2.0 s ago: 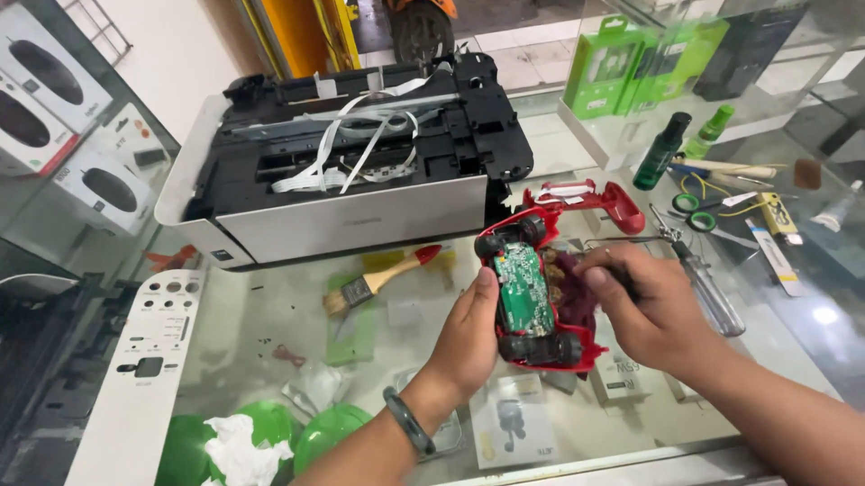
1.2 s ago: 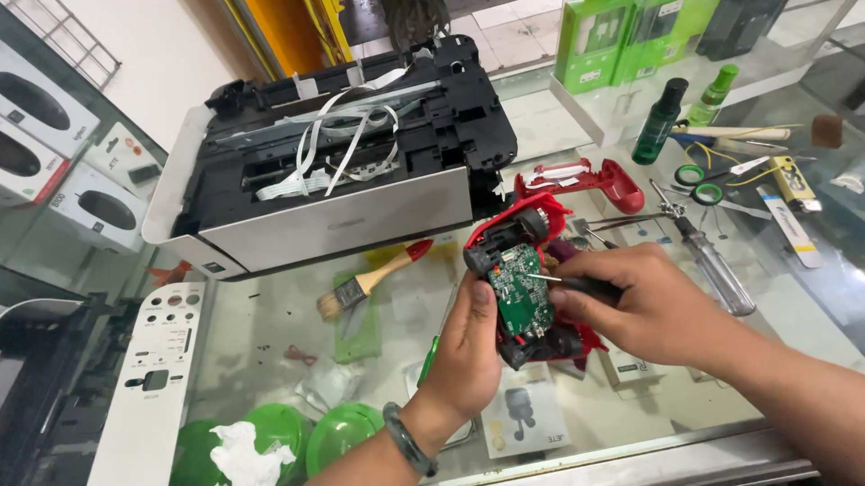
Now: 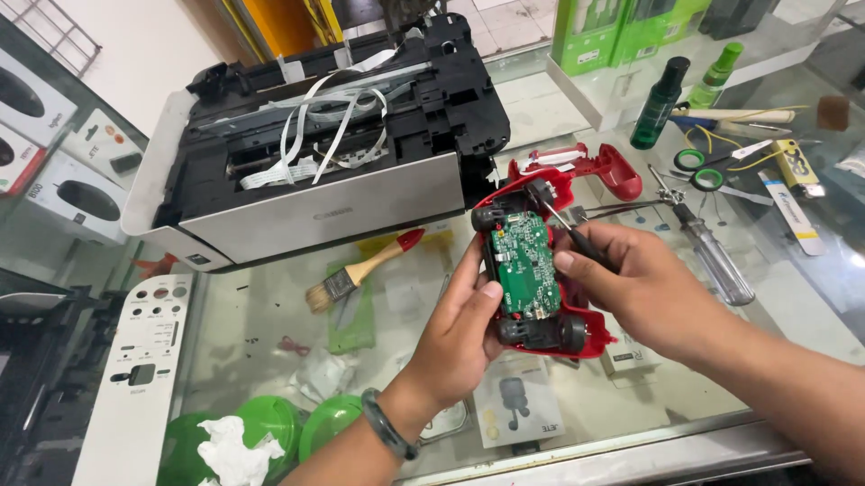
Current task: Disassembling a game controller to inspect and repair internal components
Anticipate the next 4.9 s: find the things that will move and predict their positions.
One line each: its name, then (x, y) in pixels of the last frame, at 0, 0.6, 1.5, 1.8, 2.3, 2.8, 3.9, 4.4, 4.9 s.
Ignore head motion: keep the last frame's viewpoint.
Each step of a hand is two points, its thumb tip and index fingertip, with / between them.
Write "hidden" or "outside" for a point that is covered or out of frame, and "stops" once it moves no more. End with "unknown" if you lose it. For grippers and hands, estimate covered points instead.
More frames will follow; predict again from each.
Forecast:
controller inner assembly with circuit board: (524, 270) (543, 275) (546, 275) (539, 271) (539, 263) (530, 258) (498, 270) (494, 276) (493, 280)
red controller front shell: (564, 270) (588, 259) (588, 261) (578, 254) (581, 237) (567, 230) (531, 273) stops
black precision screwdriver with pink cap: (584, 243) (615, 256) (624, 245) (629, 243) (616, 236) (598, 235) (582, 264) (578, 268) (574, 273)
left hand: (496, 282)/(497, 226) (508, 310)/(504, 252) (515, 310)/(500, 274) (514, 301)/(507, 276) (514, 300)/(510, 284) (513, 292)/(507, 277) (549, 304)/(506, 240) (529, 300)/(512, 255) (533, 298)/(506, 263)
right hand: (556, 259)/(569, 281) (583, 271)/(587, 279) (589, 272)/(595, 276) (587, 273)/(590, 275) (583, 263)/(585, 257) (577, 253)/(560, 255) (545, 302)/(524, 252) (542, 302)/(521, 258) (546, 298)/(522, 267)

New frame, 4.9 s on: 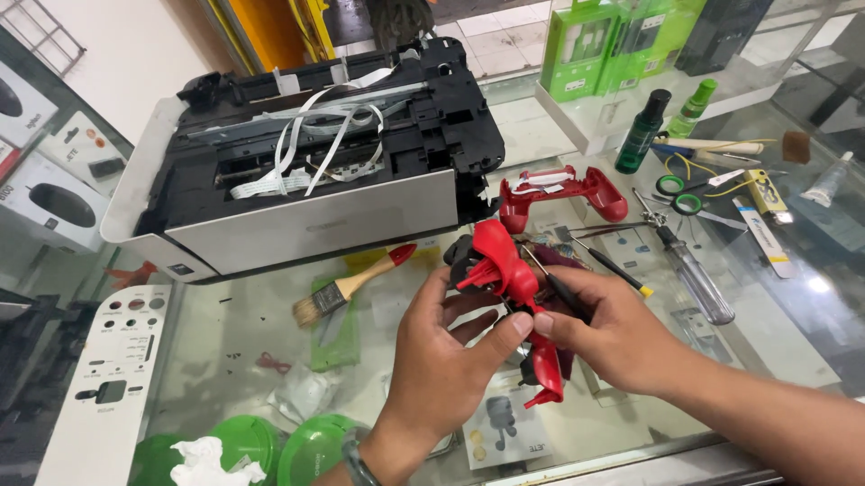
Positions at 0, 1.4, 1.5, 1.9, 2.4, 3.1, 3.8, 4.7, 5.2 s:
controller inner assembly with circuit board: (484, 297) (487, 298) (484, 298) (485, 296) (487, 312) (492, 319) (493, 313) (439, 273) (439, 271)
red controller front shell: (523, 297) (540, 286) (539, 282) (554, 264) (569, 264) (576, 271) (566, 269) (534, 258) (538, 308)
black precision screwdriver with pink cap: (562, 292) (556, 272) hidden hidden hidden hidden hidden hidden (556, 283)
left hand: (525, 316)/(498, 281) (495, 300)/(487, 263) (486, 299)/(489, 267) (480, 301)/(484, 267) (472, 324)/(496, 281) (469, 341)/(489, 300) (504, 337)/(499, 286) (429, 282)/(431, 234) (420, 279)/(432, 241)
right hand: (536, 316)/(511, 285) (551, 285)/(530, 292) (556, 281)/(524, 276) (583, 264)/(535, 269) (615, 254)/(539, 264) (629, 261)/(543, 271) (608, 269)/(539, 270) (559, 245)/(515, 263) (544, 307)/(531, 305)

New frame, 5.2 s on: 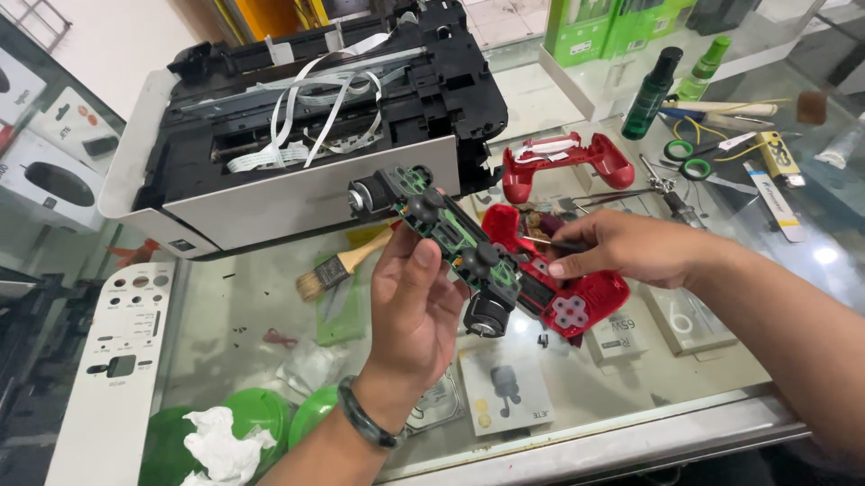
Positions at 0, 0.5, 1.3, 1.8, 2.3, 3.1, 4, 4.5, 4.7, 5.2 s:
controller inner assembly with circuit board: (446, 239) (430, 231) (413, 226) (417, 227) (424, 231) (401, 218) (419, 229) (399, 221) (407, 227) (426, 236)
red controller front shell: (547, 274) (534, 268) (534, 268) (534, 268) (534, 268) (534, 268) (533, 276) (537, 237) (539, 222) (538, 228)
black precision screwdriver with pink cap: (568, 246) (611, 206) (581, 206) stops
left hand: (427, 247)/(438, 209) (405, 240)/(424, 194) (387, 237)/(414, 186) (391, 237)/(416, 191) (398, 241)/(424, 195) (372, 230)/(401, 181) (395, 238)/(421, 193) (372, 234)/(398, 183) (381, 235)/(407, 185) (401, 245)/(424, 196)
right hand: (552, 275)/(539, 274) (582, 219)/(578, 208) (551, 336)/(532, 332) (559, 287)/(556, 281) (550, 293)/(566, 260) (603, 248)/(521, 206) (548, 277)/(546, 271) (560, 244)/(546, 225) (563, 232)/(552, 215) (557, 239)/(540, 226)

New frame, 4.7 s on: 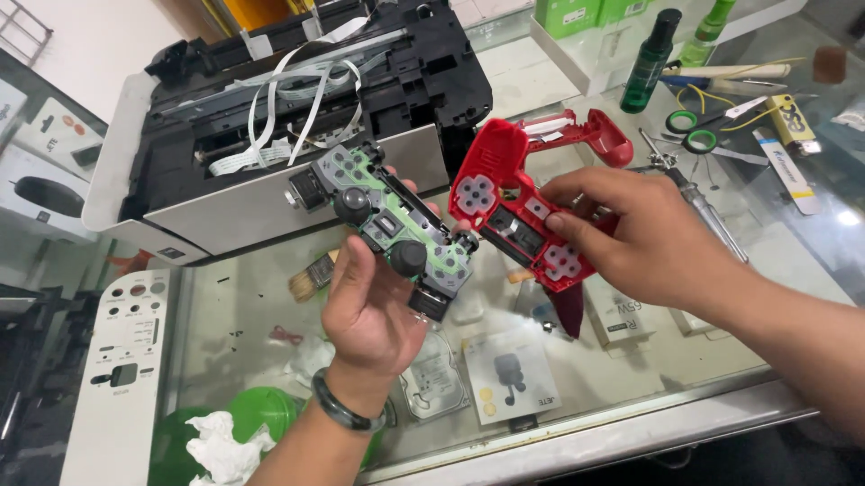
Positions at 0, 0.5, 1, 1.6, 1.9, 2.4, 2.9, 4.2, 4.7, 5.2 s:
controller inner assembly with circuit board: (387, 227) (408, 234) (411, 236) (411, 244) (403, 240) (363, 218) (377, 218) (388, 216) (407, 237) (424, 246)
red controller front shell: (522, 216) (521, 223) (521, 233) (524, 230) (526, 233) (514, 271) (511, 275) (510, 280) (508, 273) (523, 278)
left hand: (357, 238)/(385, 181) (379, 247)/(406, 191) (382, 248)/(411, 192) (382, 257)/(413, 193) (368, 252)/(404, 189) (333, 228)/(362, 180) (349, 226)/(382, 184) (358, 224)/(392, 184) (369, 240)/(424, 187) (390, 251)/(452, 205)
right hand: (555, 220)/(543, 203) (549, 228)/(531, 215) (539, 230)/(531, 229) (546, 227)/(542, 220) (545, 227)/(541, 220) (523, 262)/(516, 254) (516, 247)/(517, 247) (551, 343)/(568, 346) (550, 327)/(571, 333) (570, 279)/(552, 266)

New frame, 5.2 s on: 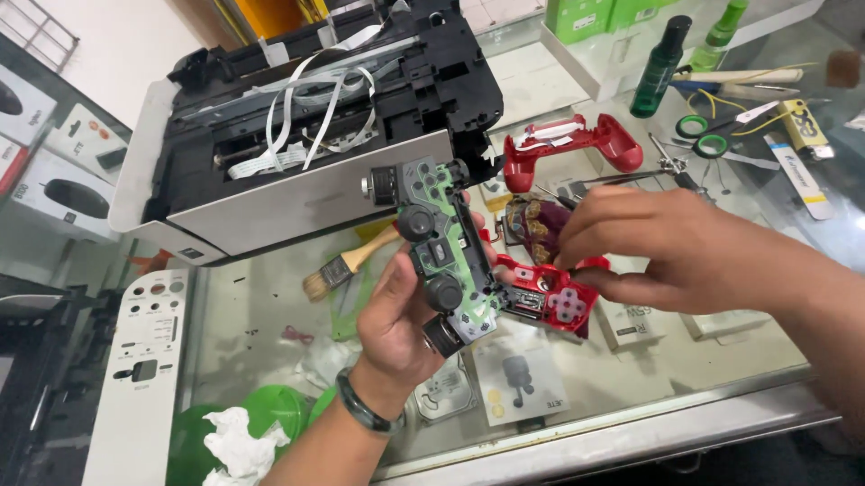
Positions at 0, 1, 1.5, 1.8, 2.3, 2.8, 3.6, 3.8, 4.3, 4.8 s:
controller inner assembly with circuit board: (438, 252) (442, 257) (438, 233) (442, 238) (459, 248) (475, 255) (453, 253) (456, 252) (439, 244) (447, 245)
small black controller button: hidden (598, 313) (568, 238) hidden hidden hidden hidden hidden hidden hidden
left hand: (406, 258)/(466, 212) (412, 266)/(465, 207) (412, 219)/(456, 205) (421, 225)/(464, 208) (450, 247)/(474, 216) (467, 253)/(492, 224) (458, 250)/(465, 230) (458, 254)/(468, 229) (444, 239)/(450, 225) (446, 239)/(449, 231)
right hand: (582, 286)/(564, 273) (605, 318)/(604, 302) (573, 243)/(569, 236) (558, 260)/(543, 259) (544, 276)/(536, 263) (554, 259)/(541, 252) (565, 272)/(539, 271) (563, 246)/(543, 247) (545, 286)/(539, 290) (551, 286)/(538, 285)

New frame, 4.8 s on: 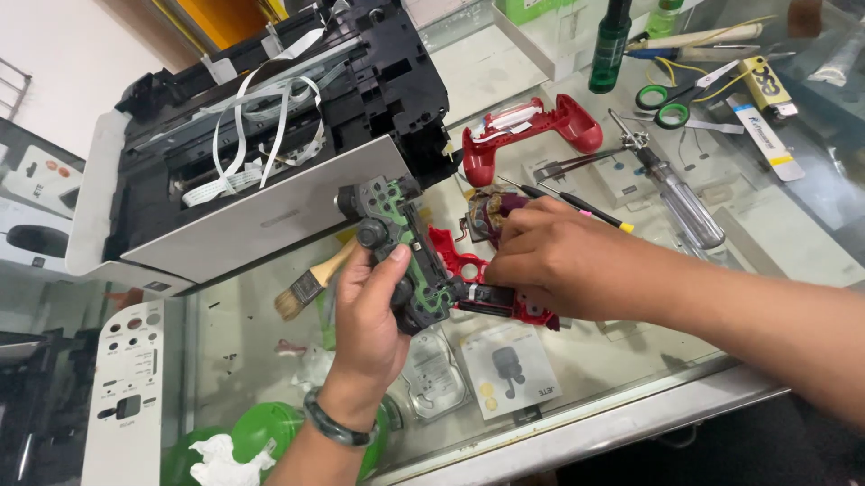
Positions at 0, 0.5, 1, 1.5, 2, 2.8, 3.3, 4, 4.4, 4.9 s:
controller inner assembly with circuit board: (401, 252) (403, 255) (400, 256) (403, 262) (412, 260) (404, 258) (418, 258) (423, 263) (420, 264) (378, 250)
left hand: (399, 247)/(403, 237) (401, 248)/(408, 238) (397, 251)/(408, 239) (388, 261)/(404, 238) (405, 262)/(421, 240) (397, 257)/(414, 237) (417, 255)/(428, 237) (427, 254)/(437, 241) (428, 254)/(430, 237) (378, 240)/(383, 233)
right hand: (515, 281)/(500, 282) (515, 296)/(506, 299) (508, 276)/(502, 273) (512, 251)/(510, 250) (504, 303)/(480, 286) (508, 312)/(509, 310) (504, 312)/(493, 308) (481, 278)/(470, 286) (470, 279)/(476, 289) (467, 277)/(469, 284)

